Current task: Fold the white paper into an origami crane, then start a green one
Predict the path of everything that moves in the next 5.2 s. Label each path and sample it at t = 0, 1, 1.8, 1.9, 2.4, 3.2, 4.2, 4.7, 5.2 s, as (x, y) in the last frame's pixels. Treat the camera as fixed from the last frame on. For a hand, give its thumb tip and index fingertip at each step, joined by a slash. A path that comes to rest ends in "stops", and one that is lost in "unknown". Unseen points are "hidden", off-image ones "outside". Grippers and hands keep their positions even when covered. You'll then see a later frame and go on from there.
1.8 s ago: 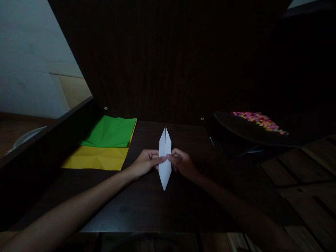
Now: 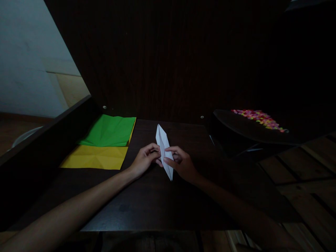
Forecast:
white folded paper: (165, 152) (163, 154) (169, 162) (169, 162) (167, 158) (167, 164) (164, 157) (166, 166) (167, 165)
left hand: (163, 153)/(160, 151) (163, 153)/(163, 148) (169, 162)/(166, 154) (169, 162)/(165, 154) (167, 157)/(162, 153) (169, 158)/(167, 160) (165, 152)/(160, 154) (163, 163)/(169, 150) (163, 165)/(162, 162)
right hand: (164, 159)/(166, 152) (168, 156)/(165, 152) (170, 156)/(177, 156) (171, 155)/(178, 155) (172, 152)/(175, 154) (171, 156)/(178, 155) (168, 159)/(172, 152) (167, 164)/(167, 159) (170, 163)/(167, 162)

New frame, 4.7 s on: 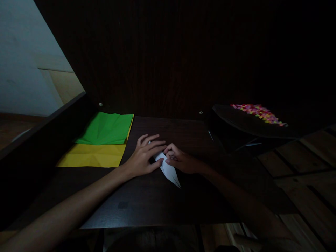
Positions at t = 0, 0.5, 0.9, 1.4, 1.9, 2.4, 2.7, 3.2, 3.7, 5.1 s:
left hand: (161, 160)/(168, 146) (161, 162)/(161, 159) (163, 160)/(165, 160) (163, 161)/(165, 161) (163, 162)/(163, 163) (164, 162)/(166, 160) (164, 162)/(166, 160) (162, 164)/(170, 159) (162, 164)/(170, 161) (156, 166)/(169, 158)
right hand: (166, 161)/(166, 156) (169, 160)/(166, 158) (168, 158)/(166, 158) (170, 157)/(170, 161) (171, 158)/(168, 161) (173, 158)/(168, 159) (174, 158)/(169, 160) (176, 158)/(173, 161) (178, 157)/(170, 159) (178, 158)/(166, 161)

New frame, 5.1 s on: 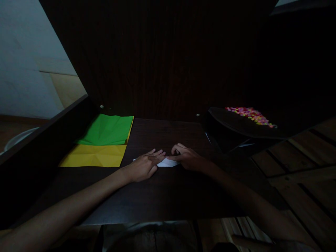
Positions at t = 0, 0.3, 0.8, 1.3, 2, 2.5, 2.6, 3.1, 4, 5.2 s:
left hand: (156, 166)/(168, 158) (159, 164)/(165, 156) (158, 167)/(162, 164) (160, 166)/(164, 163) (160, 163)/(161, 165) (159, 162)/(156, 167) (160, 163)/(156, 167) (160, 162)/(155, 166) (160, 161)/(157, 165) (151, 162)/(156, 161)
right hand: (177, 158)/(165, 161) (169, 166)/(163, 159) (163, 167)/(162, 163) (163, 165)/(160, 161) (164, 163)/(165, 163) (166, 162)/(165, 166) (165, 163)/(166, 165) (166, 163)/(170, 169) (163, 163)/(165, 164) (164, 162)/(164, 161)

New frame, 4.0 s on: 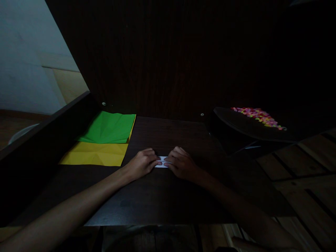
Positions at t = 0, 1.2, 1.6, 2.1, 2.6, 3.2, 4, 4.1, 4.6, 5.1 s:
white folded paper: (163, 162) (161, 161) (163, 162) (164, 164) (167, 168) (161, 153) (166, 165) (166, 165) (164, 162) (165, 159)
left hand: (162, 162)/(158, 165) (152, 162)/(158, 161) (159, 162)/(159, 162) (163, 162)/(160, 166) (167, 168)/(162, 172) (162, 155)/(160, 160) (169, 165)/(171, 166) (170, 166)/(172, 166) (169, 162)/(173, 162) (166, 157)/(166, 165)
right hand: (165, 163)/(167, 165) (166, 162)/(166, 161) (165, 159)/(167, 162) (166, 157)/(166, 161) (169, 161)/(167, 162) (180, 146)/(184, 138) (167, 163)/(166, 166) (167, 163)/(166, 166) (168, 156)/(168, 165) (168, 155)/(172, 166)

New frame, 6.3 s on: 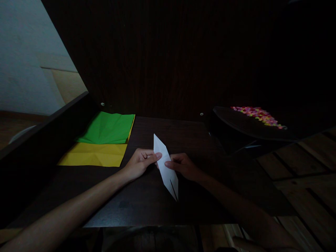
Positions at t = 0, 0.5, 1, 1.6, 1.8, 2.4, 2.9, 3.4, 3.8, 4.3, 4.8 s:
white folded paper: (165, 165) (169, 170) (171, 175) (163, 162) (166, 157) (165, 163) (166, 157) stops
left hand: (163, 155)/(162, 165) (164, 159)/(165, 160) (167, 163)/(167, 164) (162, 153)/(163, 154) (167, 163)/(165, 165) (165, 159)/(162, 170) (165, 159)/(164, 149) (163, 158)/(158, 138) (162, 158)/(156, 138) (163, 159)/(160, 142) (163, 160)/(161, 154)
right hand: (165, 163)/(174, 170) (166, 163)/(174, 171) (167, 162)/(172, 172) (166, 161)/(174, 170) (169, 155)/(173, 166) (166, 159)/(164, 166) (167, 156)/(168, 148) (168, 156)/(168, 139) (168, 156)/(168, 147) (168, 156)/(171, 152) (168, 157)/(169, 150)

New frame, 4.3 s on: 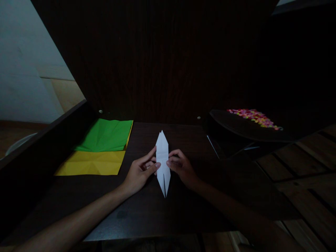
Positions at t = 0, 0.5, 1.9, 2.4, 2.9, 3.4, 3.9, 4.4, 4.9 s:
white folded paper: (163, 163) (162, 163) (162, 166) (163, 165) (162, 165) (165, 163) (167, 162) (171, 171) (173, 169)
left hand: (161, 165)/(158, 148) (161, 166)/(159, 160) (159, 166)/(162, 164) (161, 165)/(158, 159) (162, 166)/(154, 160) (164, 167)/(155, 159) (162, 167)/(161, 163) (164, 172)/(165, 170) (167, 174)/(168, 166)
right hand: (166, 162)/(169, 157) (166, 163)/(167, 155) (167, 166)/(163, 164) (164, 171)/(167, 159) (165, 162)/(168, 167) (167, 161)/(170, 169) (166, 162)/(166, 169) (166, 165)/(168, 173) (169, 163)/(169, 164)

